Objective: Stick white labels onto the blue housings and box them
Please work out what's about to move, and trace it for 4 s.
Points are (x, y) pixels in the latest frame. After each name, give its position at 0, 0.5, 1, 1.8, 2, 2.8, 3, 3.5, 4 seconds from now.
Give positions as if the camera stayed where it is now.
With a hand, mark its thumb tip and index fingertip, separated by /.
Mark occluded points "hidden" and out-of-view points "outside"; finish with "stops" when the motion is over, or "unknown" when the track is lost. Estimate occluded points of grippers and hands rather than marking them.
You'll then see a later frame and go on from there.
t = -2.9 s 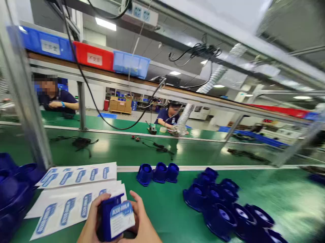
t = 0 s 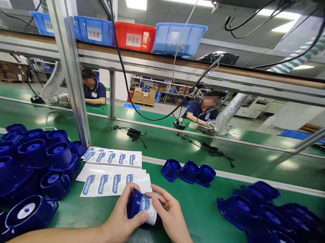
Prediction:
blue plastic housing with white label: (142, 208) (141, 210) (142, 211) (143, 216) (145, 216) (145, 225) (146, 222) (149, 213) (144, 207)
left hand: (145, 212)/(140, 195) (143, 198)/(135, 195) (141, 193)/(139, 201) (138, 194)/(142, 202) (140, 199)/(144, 202) (143, 211)/(145, 210) (144, 208)/(145, 206) (132, 208)/(141, 188) (138, 196)/(137, 179)
right hand: (152, 199)/(148, 188) (139, 224)/(142, 198) (134, 223)/(144, 208) (136, 228)/(139, 202) (139, 225)/(140, 205) (140, 214)/(146, 217) (150, 224)/(149, 210) (158, 209)/(145, 191) (153, 213)/(147, 181)

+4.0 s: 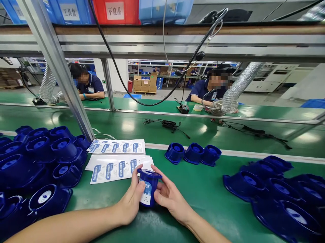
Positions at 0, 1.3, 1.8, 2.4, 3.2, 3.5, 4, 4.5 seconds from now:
left hand: (142, 180)/(141, 165) (143, 181)/(144, 169) (148, 186)/(143, 168) (154, 209)/(143, 166) (150, 195)/(146, 178) (152, 195)/(146, 179) (151, 193)/(146, 177) (152, 197)/(146, 178)
right hand: (156, 193)/(150, 166) (152, 191)/(149, 172) (151, 191)/(150, 174) (156, 186)/(152, 171) (153, 192)/(151, 167) stops

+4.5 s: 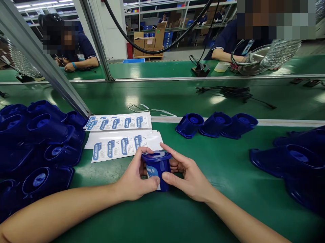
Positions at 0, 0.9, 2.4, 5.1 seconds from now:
left hand: (161, 179)/(153, 157) (161, 178)/(148, 147) (167, 194)/(155, 150) unknown
right hand: (161, 173)/(159, 143) (168, 161)/(154, 151) (168, 199)/(163, 147) unknown

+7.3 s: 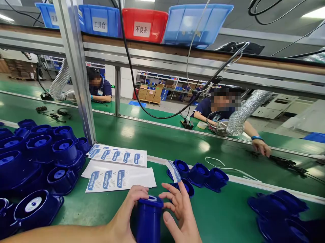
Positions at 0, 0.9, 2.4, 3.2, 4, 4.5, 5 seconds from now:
blue plastic housing: (149, 219) (144, 217) (142, 205) stops
white and blue label: (174, 171) (163, 197) (162, 210) (155, 215) stops
left hand: outside/(147, 200) (147, 229)/(149, 197) (145, 220)/(148, 188) (145, 222)/(149, 187) stops
right hand: (168, 206)/(178, 180) (170, 208)/(170, 197) (167, 207)/(170, 217) (159, 213)/(162, 223) stops

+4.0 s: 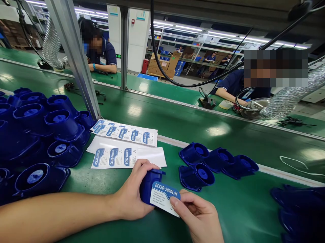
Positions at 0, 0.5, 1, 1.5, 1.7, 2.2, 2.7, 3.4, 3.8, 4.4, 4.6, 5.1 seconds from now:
blue plastic housing: (152, 187) (151, 188) (152, 188) (152, 188) (152, 188) (152, 188) (156, 195) (162, 201) (157, 188) (160, 178) (160, 182) (159, 190)
white and blue label: (165, 198) (165, 198) (165, 198) (165, 197) (165, 197) (164, 196) (168, 206) (167, 209) (164, 193) (165, 178) (166, 183) (165, 194)
left hand: (153, 203)/(161, 171) (153, 202)/(161, 170) (153, 203)/(160, 171) (153, 202)/(161, 171) (152, 202)/(161, 170) (153, 202)/(161, 170) (157, 211)/(168, 183) (157, 210)/(171, 190) (159, 200)/(157, 170) (157, 185)/(152, 158) (159, 192)/(156, 165) (157, 200)/(157, 177)
right hand: (170, 198)/(173, 207) (170, 198)/(173, 207) (169, 196)/(173, 207) (169, 195)/(173, 206) (169, 195)/(173, 206) (168, 194)/(171, 205) (165, 192)/(168, 172) (155, 207)/(167, 187) (171, 183)/(165, 170) (164, 198)/(165, 169) (161, 197)/(163, 172) (160, 208)/(164, 181)

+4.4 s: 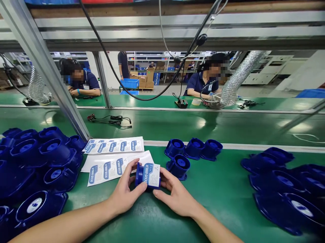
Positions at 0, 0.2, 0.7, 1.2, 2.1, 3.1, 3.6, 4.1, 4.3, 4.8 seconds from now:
blue plastic housing: (147, 176) (148, 179) (148, 187) (147, 188) (148, 195) (147, 192) stops
white and blue label: (151, 175) (152, 179) (153, 188) (152, 188) (150, 200) (150, 193) (149, 197) stops
left hand: (146, 182)/(139, 161) (148, 188)/(143, 166) (148, 195)/(145, 176) (150, 194)/(142, 179) (150, 182)/(142, 183) (144, 176)/(144, 174) (145, 179)/(145, 176) (142, 182)/(144, 172) (139, 178)/(143, 167) (140, 182)/(143, 169)
right hand: (153, 191)/(150, 167) (149, 191)/(150, 171) (150, 200)/(152, 178) (151, 200)/(150, 179) (151, 193)/(151, 182) (140, 202)/(141, 180) (144, 195)/(145, 179) (142, 194)/(142, 179) (143, 201)/(138, 178) (138, 202)/(137, 184)

